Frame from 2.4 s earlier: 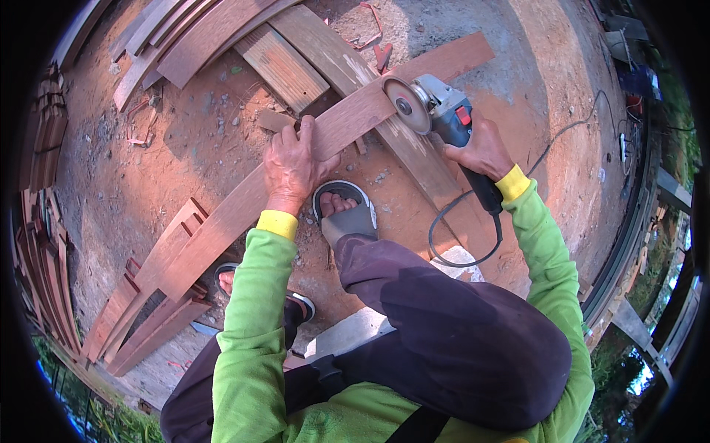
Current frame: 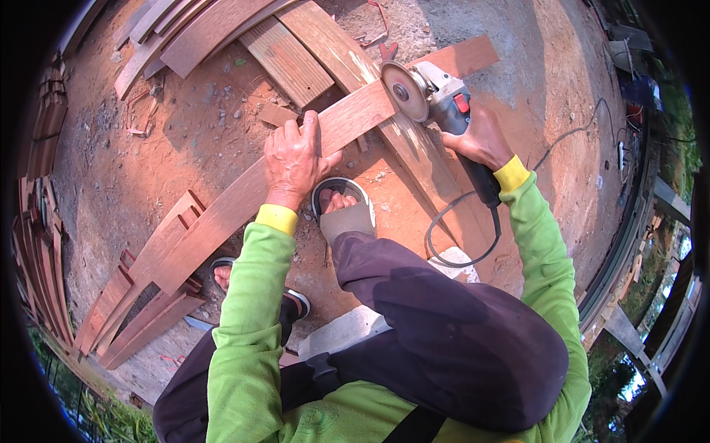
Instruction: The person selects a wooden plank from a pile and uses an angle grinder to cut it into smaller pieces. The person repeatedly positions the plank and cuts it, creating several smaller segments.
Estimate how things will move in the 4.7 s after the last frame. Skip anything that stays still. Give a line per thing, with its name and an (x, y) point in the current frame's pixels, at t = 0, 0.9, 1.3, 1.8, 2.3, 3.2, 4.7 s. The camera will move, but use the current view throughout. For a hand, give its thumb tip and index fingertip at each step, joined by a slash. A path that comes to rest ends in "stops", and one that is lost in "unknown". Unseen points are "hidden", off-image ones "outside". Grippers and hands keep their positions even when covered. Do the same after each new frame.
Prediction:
corded angle grinder: (448, 111) (442, 98) (466, 92) (485, 119) (509, 121) (525, 135) (489, 103)
reddish-brown wooden plank: hidden (262, 185) (259, 177) (242, 184) (186, 123) outside outside
short wooden offcut: hidden (450, 63) (450, 63) (450, 63) (450, 63) (450, 63) (142, 318)
right hand: (444, 132)/(462, 114) (438, 119)/(457, 99) (452, 107)/(473, 91) (472, 131)/(488, 117) (498, 131)/(509, 124) (512, 137)/(518, 135) (474, 105)/(484, 96)

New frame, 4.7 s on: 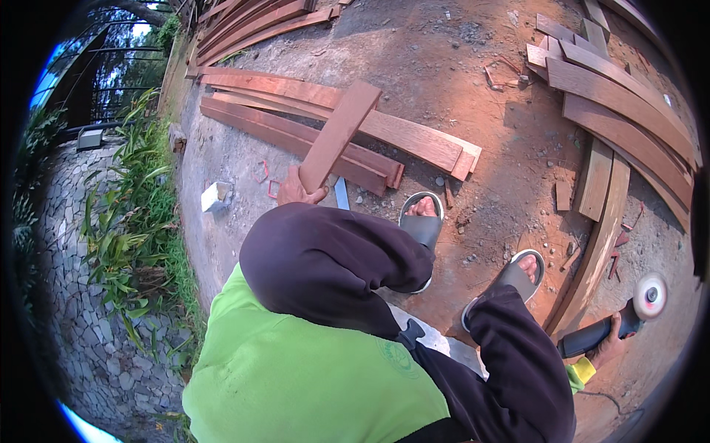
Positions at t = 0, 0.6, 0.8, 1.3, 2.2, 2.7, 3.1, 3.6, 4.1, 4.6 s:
corded angle grinder: (623, 321) (635, 311) (633, 313) (624, 320) (620, 344) (616, 350) (614, 353) (616, 350) (614, 339) (612, 330)
short wooden offcut: (338, 135) (283, 271) (304, 263) hidden hidden hidden hidden hidden hidden hidden
long reddish-brown wooden plank: (295, 135) (295, 135) (295, 135) (295, 135) (484, 150) (493, 174) (499, 187) (535, 189) (565, 211) (569, 221)
left hand: (325, 188)/(302, 170) (299, 299)/(278, 298) (312, 279)/(285, 270) (348, 174)/(352, 153) (561, 202)/(581, 171) (470, 181)/(493, 152) (480, 197)/(496, 170) (515, 196)/(535, 163) (555, 225)/(570, 204) (549, 236)/(577, 210)
right hand: (619, 313)/(625, 315) (629, 302)/(626, 310) (627, 304)/(627, 310) (621, 311)/(621, 316) (622, 331)/(624, 336) (615, 341)/(616, 344) (617, 344)/(616, 347) (613, 341)/(614, 344) (611, 333)/(612, 335) (603, 326)/(610, 330)

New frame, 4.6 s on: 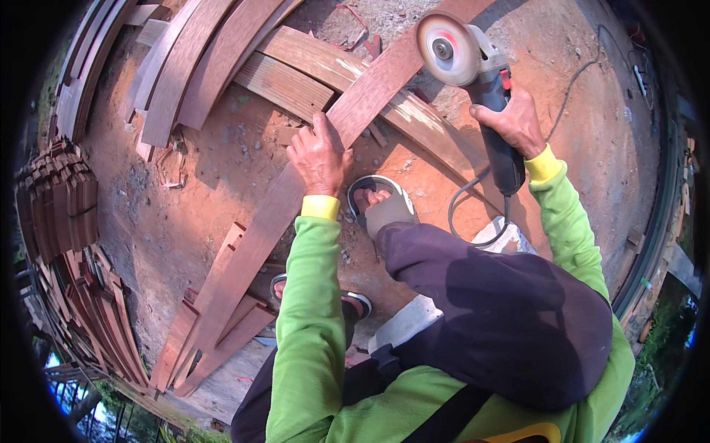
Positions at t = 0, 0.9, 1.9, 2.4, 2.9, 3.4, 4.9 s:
corded angle grinder: (488, 91) (472, 98) (468, 105) stops
left hand: (345, 153)/(317, 116) (348, 153)/(324, 135) stops
right hand: (477, 107)/(487, 91) (471, 119)/(476, 86) (469, 126)/(475, 92) (468, 126)/(473, 92) (469, 125)/(475, 94) (468, 125)/(475, 92) (466, 126)/(479, 97)

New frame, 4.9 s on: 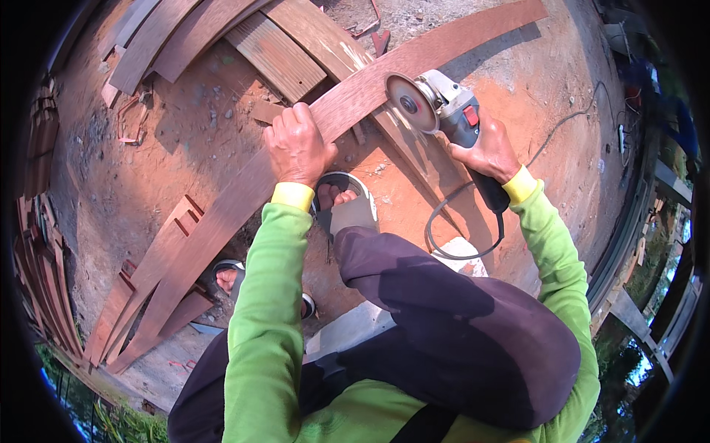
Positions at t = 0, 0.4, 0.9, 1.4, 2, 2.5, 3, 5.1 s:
corded angle grinder: (457, 124) (456, 120) (455, 121) (454, 118) (453, 118) (453, 117) (451, 115) (447, 104)
right hand: (452, 144)/(473, 119) (450, 142)/(471, 120) (450, 141)/(469, 119) (450, 140)/(468, 118) (448, 139)/(466, 116) (448, 139)/(467, 116) (446, 136)/(465, 112) (443, 126)/(460, 102)

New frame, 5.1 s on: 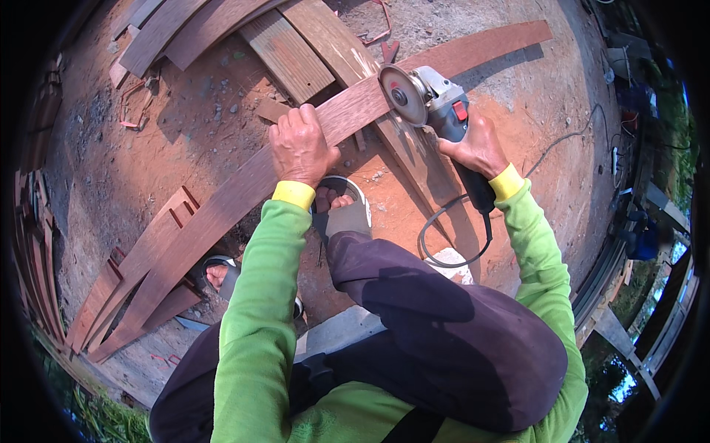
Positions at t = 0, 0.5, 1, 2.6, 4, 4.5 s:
corded angle grinder: (447, 117) (445, 114) (444, 113) (439, 80) (508, 136) (506, 132)
long reddish-brown wooden plank: hidden (306, 133) (306, 134) (238, 198) (289, 148) (289, 148)
medium cut wooden plank piece: hidden hidden hidden (479, 47) (454, 19) outside
right hand: (442, 139)/(460, 117) (441, 136)/(460, 115) (440, 135)/(459, 116) (431, 100)/(452, 81) (498, 133)/(499, 134) (496, 131)/(495, 133)

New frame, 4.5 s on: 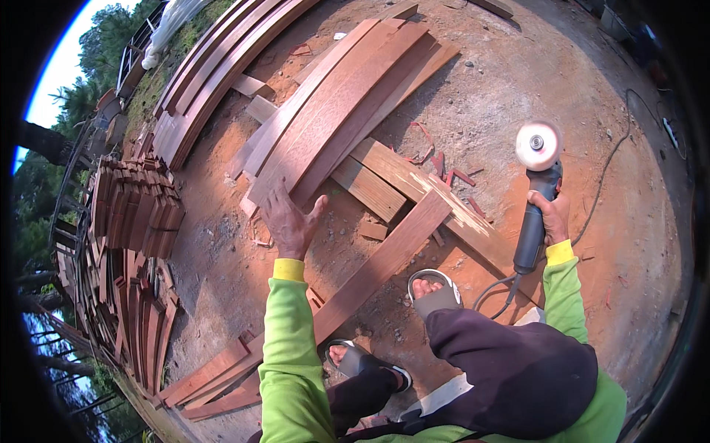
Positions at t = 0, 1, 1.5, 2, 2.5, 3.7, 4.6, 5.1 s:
corded angle grinder: (540, 188) (542, 190) (538, 192) (521, 199) (512, 204) (506, 204) stops
long reddish-brown wooden plank: (338, 308) (358, 273) (379, 254) (384, 251) (381, 252) (389, 247) stops
medium cut wooden plank piece: (331, 105) (324, 146) stops
left hand: (327, 204)/(286, 185) (370, 282)/(351, 258) (399, 256)/(384, 231) (402, 254)/(388, 235) (403, 255)/(389, 235) (405, 250)/(388, 234) stops
right hand: (531, 193)/(534, 194) (533, 193)/(537, 196) (527, 199)/(532, 196) (513, 211)/(520, 198) (508, 221)/(518, 197) (506, 224)/(514, 195) stops

